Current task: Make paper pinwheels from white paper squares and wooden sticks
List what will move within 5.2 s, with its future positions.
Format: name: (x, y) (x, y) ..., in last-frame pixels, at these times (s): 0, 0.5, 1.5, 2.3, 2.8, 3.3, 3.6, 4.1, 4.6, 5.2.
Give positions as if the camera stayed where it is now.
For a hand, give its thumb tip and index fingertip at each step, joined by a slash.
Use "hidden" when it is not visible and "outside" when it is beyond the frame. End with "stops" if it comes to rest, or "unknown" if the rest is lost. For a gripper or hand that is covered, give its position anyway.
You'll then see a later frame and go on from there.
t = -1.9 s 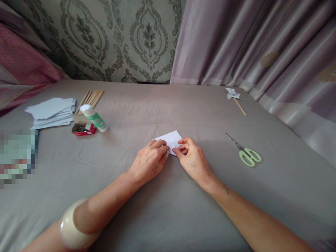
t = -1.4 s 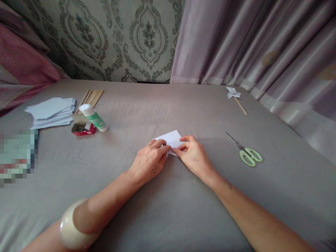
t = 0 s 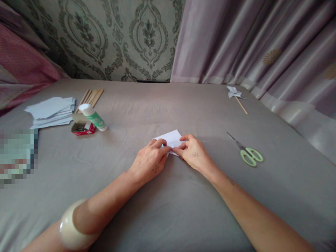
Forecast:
left hand: (166, 153)/(173, 151) (166, 153)/(171, 152) (166, 154)/(171, 152) (166, 154)/(169, 154) (166, 152)/(165, 155) (167, 152)/(166, 154) (165, 152)/(163, 145) (155, 142)/(157, 137) (155, 136)/(156, 133) (165, 147)/(168, 148)
right hand: (173, 149)/(178, 141) (173, 149)/(178, 143) (179, 149)/(172, 148) (176, 152)/(170, 151) (184, 146)/(176, 142) (178, 150)/(171, 148) (182, 147)/(174, 142) (194, 143)/(186, 133) (175, 156)/(168, 151) (171, 159)/(170, 159)

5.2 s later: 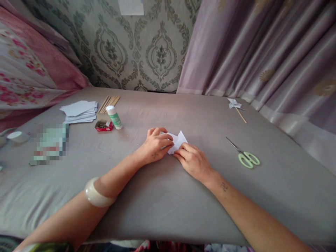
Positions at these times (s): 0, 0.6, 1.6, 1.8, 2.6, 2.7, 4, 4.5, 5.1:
left hand: (171, 145)/(173, 146) (168, 152)/(173, 154) (173, 151)/(177, 148) stops
right hand: (175, 155)/(174, 156) (179, 151)/(176, 154) (177, 148)/(177, 148) (178, 148)/(178, 148) (178, 147)/(179, 148) (178, 147)/(179, 148) (180, 148)/(181, 151) (180, 147)/(181, 151) (184, 148)/(178, 143)

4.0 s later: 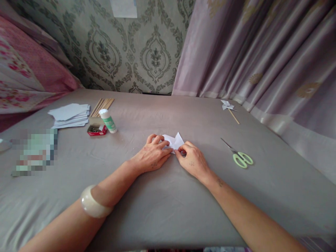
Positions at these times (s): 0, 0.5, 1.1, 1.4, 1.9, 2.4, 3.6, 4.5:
left hand: (169, 155)/(173, 152) (170, 155)/(174, 152) (170, 155)/(174, 151) (170, 155)/(172, 152) (170, 156)/(171, 154) (170, 155)/(172, 155) (164, 145)/(166, 144) (157, 136)/(161, 136)
right hand: (177, 151)/(178, 154) (177, 150)/(178, 154) (181, 150)/(174, 146) (179, 152)/(173, 148) (175, 149)/(174, 152) (177, 148)/(173, 151) (189, 141)/(182, 138) (175, 151)/(172, 152)

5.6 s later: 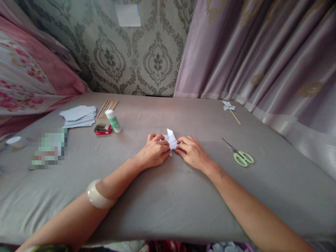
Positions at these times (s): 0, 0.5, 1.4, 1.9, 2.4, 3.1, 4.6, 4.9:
left hand: (170, 152)/(169, 154) (169, 151)/(169, 154) (167, 155)/(164, 159) (168, 154)/(169, 154) (168, 154)/(170, 154) (168, 154)/(170, 154) (162, 146)/(173, 139) (155, 137)/(160, 132)

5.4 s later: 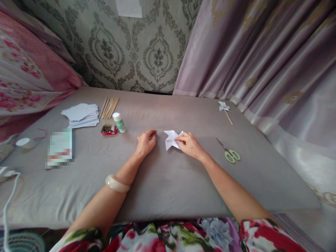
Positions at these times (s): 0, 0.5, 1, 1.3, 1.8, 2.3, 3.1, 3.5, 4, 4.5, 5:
small metal thumbtack: hidden hidden hidden hidden hidden hidden hidden hidden hidden (104, 128) (156, 144)
left hand: (154, 136)/(157, 133) (154, 136)/(158, 134) (154, 136)/(158, 135) (154, 137)/(158, 135) (150, 142)/(153, 140) (108, 139)/(109, 138) (105, 132)/(108, 133) (105, 130)/(108, 131) (107, 131)/(109, 132) (105, 129)/(106, 133) (157, 144)/(155, 146)
right hand: (180, 142)/(173, 141) (181, 141)/(179, 141) (180, 147)/(175, 149) (174, 151)/(175, 149) (191, 143)/(184, 138) (191, 137)/(189, 134) (188, 139)/(189, 141) (188, 139)/(188, 142) (187, 139)/(188, 142) (188, 139)/(188, 142) (178, 147)/(176, 146)

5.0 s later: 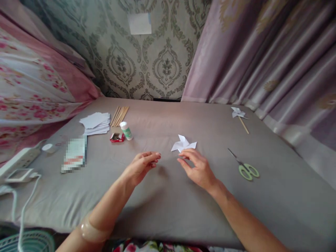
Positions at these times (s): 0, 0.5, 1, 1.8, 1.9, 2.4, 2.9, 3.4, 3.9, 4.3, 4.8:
white folded paper pinwheel: (184, 146) (184, 146) (184, 146) (186, 143) (187, 138) (182, 111) (186, 111) (187, 110) stops
small metal thumbtack: (160, 155) (176, 164) (181, 161) (193, 149) (194, 146) (189, 118) (187, 117) (188, 116) (187, 117) (188, 117) hidden
left hand: (160, 155)/(159, 157) (178, 165)/(177, 168) (184, 161)/(182, 164) (182, 142)/(180, 142) (184, 137)/(181, 137) (181, 115)/(179, 113) (184, 114)/(184, 114) (185, 114)/(185, 116) (186, 115)/(186, 115) (188, 117)/(187, 114) (188, 119)/(188, 116)
right hand: (183, 159)/(180, 158) (182, 169)/(175, 168) (185, 164)/(180, 163) (193, 150)/(193, 150) (195, 146)/(195, 147) (192, 119)/(191, 119) (190, 119)/(189, 119) (190, 119)/(189, 119) stops

